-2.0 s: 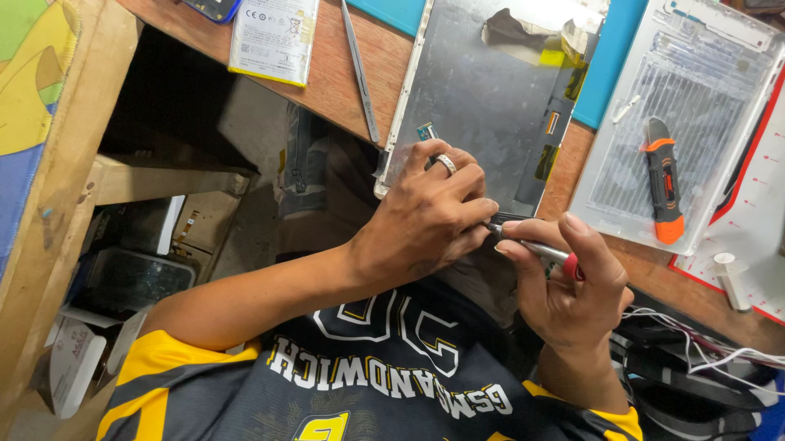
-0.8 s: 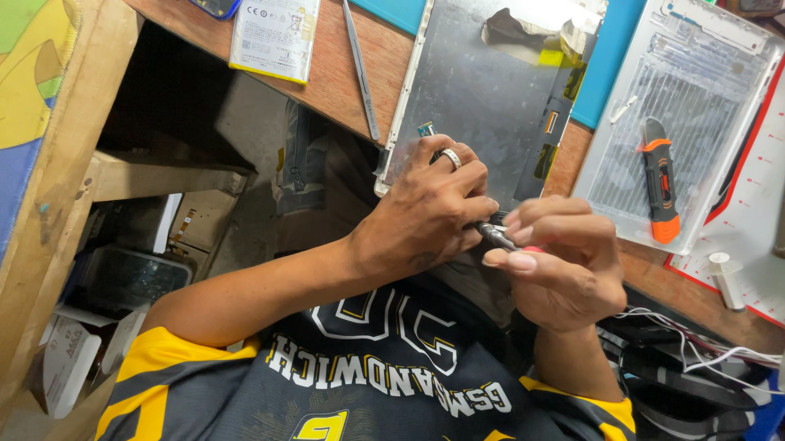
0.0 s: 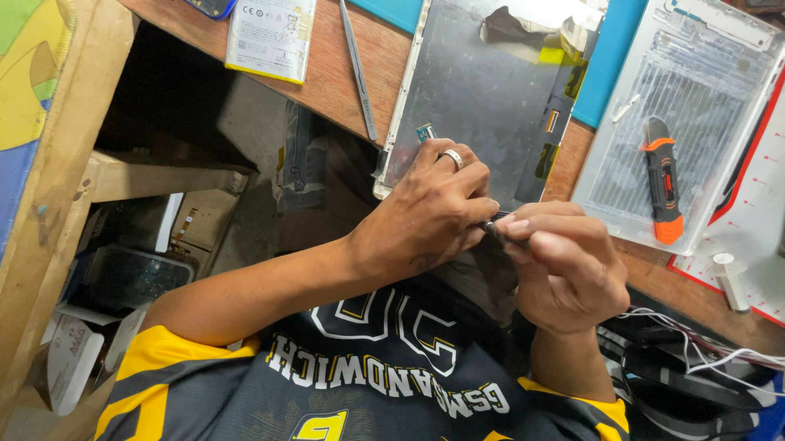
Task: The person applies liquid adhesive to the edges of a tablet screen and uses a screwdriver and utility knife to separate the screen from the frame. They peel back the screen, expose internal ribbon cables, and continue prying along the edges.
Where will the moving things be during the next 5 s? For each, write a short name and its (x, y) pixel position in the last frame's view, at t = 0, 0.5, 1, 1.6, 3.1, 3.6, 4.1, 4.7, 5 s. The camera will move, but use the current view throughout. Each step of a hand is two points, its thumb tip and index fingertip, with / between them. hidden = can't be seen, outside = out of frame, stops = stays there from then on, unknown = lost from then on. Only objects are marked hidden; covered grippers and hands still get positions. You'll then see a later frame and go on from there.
red-capped precision screwdriver: (495, 230) (514, 234) (638, 245) (574, 220) (619, 230) (618, 229) (623, 236) (628, 216) (642, 138)
black plastic bar-shaped part: (501, 218) (505, 217) (517, 215) (530, 205) hidden hidden hidden hidden hidden
left hand: (483, 234)/(475, 221) (481, 235)/(480, 221) (489, 226)/(499, 206) (497, 217)/(512, 190) unknown
right hand: (498, 234)/(534, 231) (494, 252)/(549, 233) (639, 251)/(752, 230) (520, 212)/(535, 194) (579, 211)/(570, 194) (574, 212)/(569, 195) (579, 214)/(577, 200) (598, 206)/(626, 165) (621, 141)/(648, 99)

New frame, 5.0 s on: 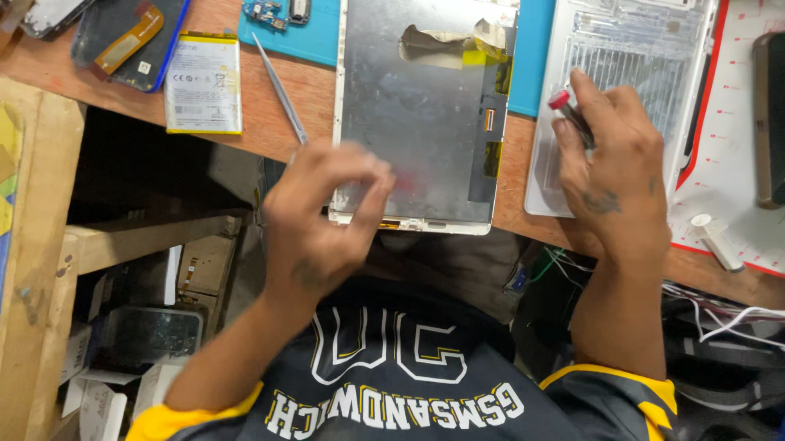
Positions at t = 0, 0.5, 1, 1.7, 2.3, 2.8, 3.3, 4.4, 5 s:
red-capped precision screwdriver: (573, 118) (559, 106) (553, 118) (545, 135) stops
needle-tip squeeze bottle: hidden hidden outside hidden hidden hidden hidden (563, 12) (569, 7)
crumpled silver foil tape piece: (432, 47) (428, 62) (432, 56) (438, 59) (436, 64) (453, 69) (450, 71) (450, 69) (453, 58)
left hand: (377, 187)/(367, 176) (412, 43)/(404, 44) (409, 33)/(397, 45) (425, 53)/(439, 53) (432, 63)/(440, 60) (451, 72)/(445, 71) (440, 74)/(443, 75) (435, 75)/(442, 82) (460, 81)/(461, 52)
right hand: (557, 124)/(571, 78) (538, 116)/(554, 72) (447, 81)/(457, 48) (468, 64)/(467, 54) (466, 64)/(466, 63) outside unknown

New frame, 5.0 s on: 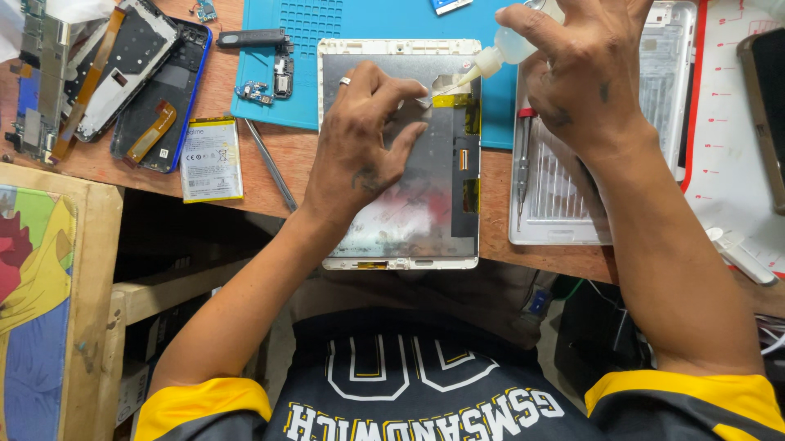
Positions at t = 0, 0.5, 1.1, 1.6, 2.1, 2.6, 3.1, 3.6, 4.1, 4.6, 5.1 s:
left hand: (425, 126)/(419, 102) (412, 115)/(413, 119) (411, 115)/(412, 117) (409, 114)/(410, 116) (407, 113)/(410, 118) (405, 110)/(406, 115) (405, 110)/(406, 116) (408, 110)/(406, 114) (421, 115)/(423, 99) (409, 111)/(410, 116) (411, 111)/(411, 117)
right hand: (558, 45)/(516, 34) (555, 46)/(515, 34) (555, 48)/(509, 35) (556, 54)/(510, 37) (559, 53)/(510, 40) (556, 65)/(526, 32) (545, 65)/(525, 33) (542, 65)/(524, 34) (552, 60)/(522, 37) (566, 59)/(522, 45) (565, 55)/(516, 48)

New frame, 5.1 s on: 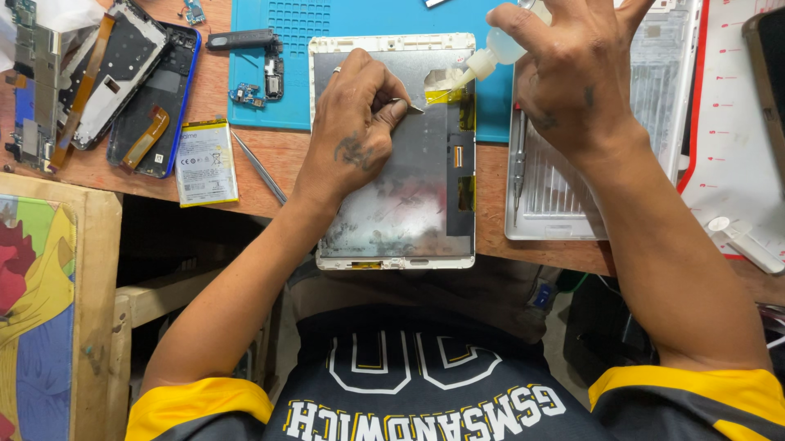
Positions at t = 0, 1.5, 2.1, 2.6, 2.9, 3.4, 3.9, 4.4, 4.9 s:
needle-tip squeeze bottle: (507, 43) (528, 24) (532, 24) (528, 30) (532, 28) (529, 31) (532, 32) (520, 39) (515, 51)
metal tweezers: (260, 169) (260, 169) (260, 169) (255, 155) (289, 202) stops
white-framed tablet screen: (394, 152) (394, 152) (394, 152) (394, 152) (394, 152) (395, 151) (403, 154) (414, 160) (414, 160)
left hand: (403, 105)/(403, 112) (395, 88)/(404, 62) (324, 59)/(314, 63) (271, 182)/(262, 165) (353, 163)/(341, 173) (447, 98)/(412, 115) (417, 88)/(404, 84) (411, 103)/(406, 80) (401, 100)/(388, 76)
right hand: (561, 41)/(509, 37) (532, 49)/(525, 24) (537, 49)/(533, 18) (523, 61)/(520, 17) (524, 59)/(524, 17) (523, 61)/(527, 20) (524, 62)/(528, 25) (536, 62)/(522, 26) (551, 57)/(516, 33)

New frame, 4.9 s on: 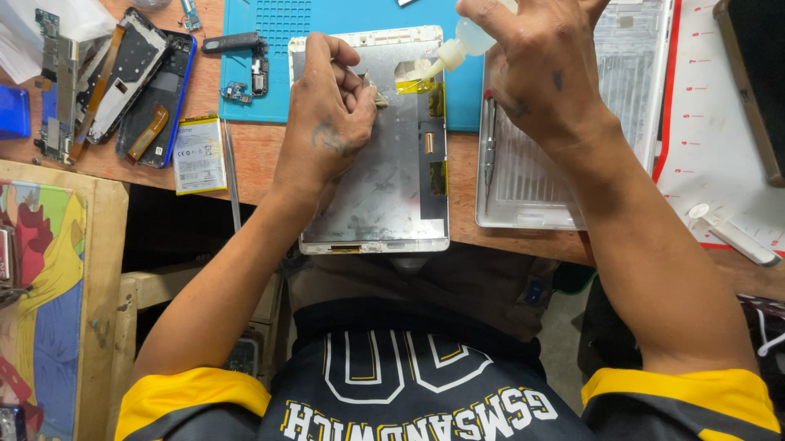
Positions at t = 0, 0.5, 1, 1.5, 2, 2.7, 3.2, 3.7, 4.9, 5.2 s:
needle-tip squeeze bottle: (476, 34) (468, 43) (464, 47) (469, 43) (484, 36) (477, 44) (476, 49) (468, 56) stops
left hand: (369, 87)/(354, 65) (373, 87)/(355, 62) (377, 89)/(357, 64) (376, 85)/(358, 67) (399, 101)/(374, 109) (374, 99)/(362, 112) (370, 100)/(361, 113) (369, 94)/(360, 108) stops
right hand: (515, 38)/(473, 16) (517, 43)/(465, 25) (511, 37)/(463, 35) (520, 52)/(473, 30) (530, 58)/(481, 16) (519, 62)/(480, 32) (527, 59)/(478, 40) (522, 61)/(470, 48) (519, 61)/(461, 49) (514, 61)/(459, 48)

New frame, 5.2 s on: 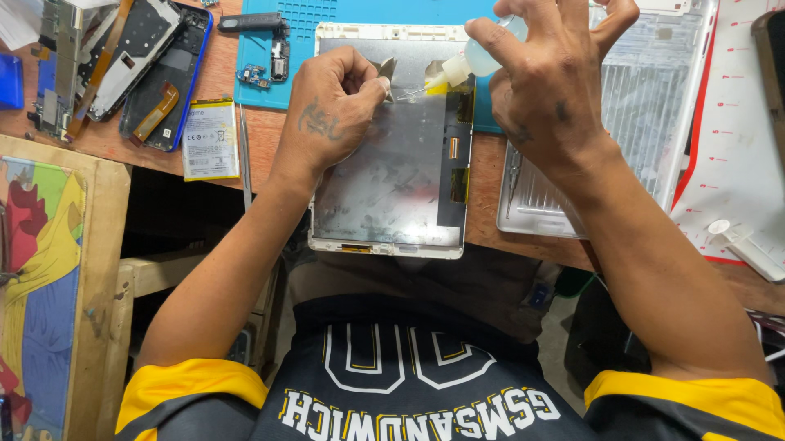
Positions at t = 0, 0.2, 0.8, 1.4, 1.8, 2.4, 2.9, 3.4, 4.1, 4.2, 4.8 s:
needle-tip squeeze bottle: (485, 54) (483, 55) (477, 55) (472, 57) (479, 53) (477, 53) (475, 54) (468, 57) (495, 31) (499, 26) (503, 7)
crumpled silver foil tape piece: (388, 77) (387, 75) (381, 72) (379, 69) (374, 71) (370, 68) (366, 67) (354, 66) (321, 57) (286, 71) (222, 162)
left hand: (383, 81)/(376, 96) (382, 79)/(375, 96) (379, 74)/(370, 93) (374, 71)/(369, 91) (370, 72)/(367, 91) (365, 67)/(363, 87) (358, 66)/(360, 86) (344, 62)/(349, 80) (306, 73)/(295, 81) (274, 87)/(257, 78) (206, 169)/(195, 162)
right hand: (535, 60)/(482, 43) (530, 57)/(479, 42) (528, 55)/(474, 39) (523, 60)/(471, 46) (529, 63)/(473, 37) (527, 66)/(472, 36) (526, 69)/(470, 41) (512, 74)/(465, 41) (486, 66)/(489, 6) (486, 66)/(493, 3) (483, 52)/outside

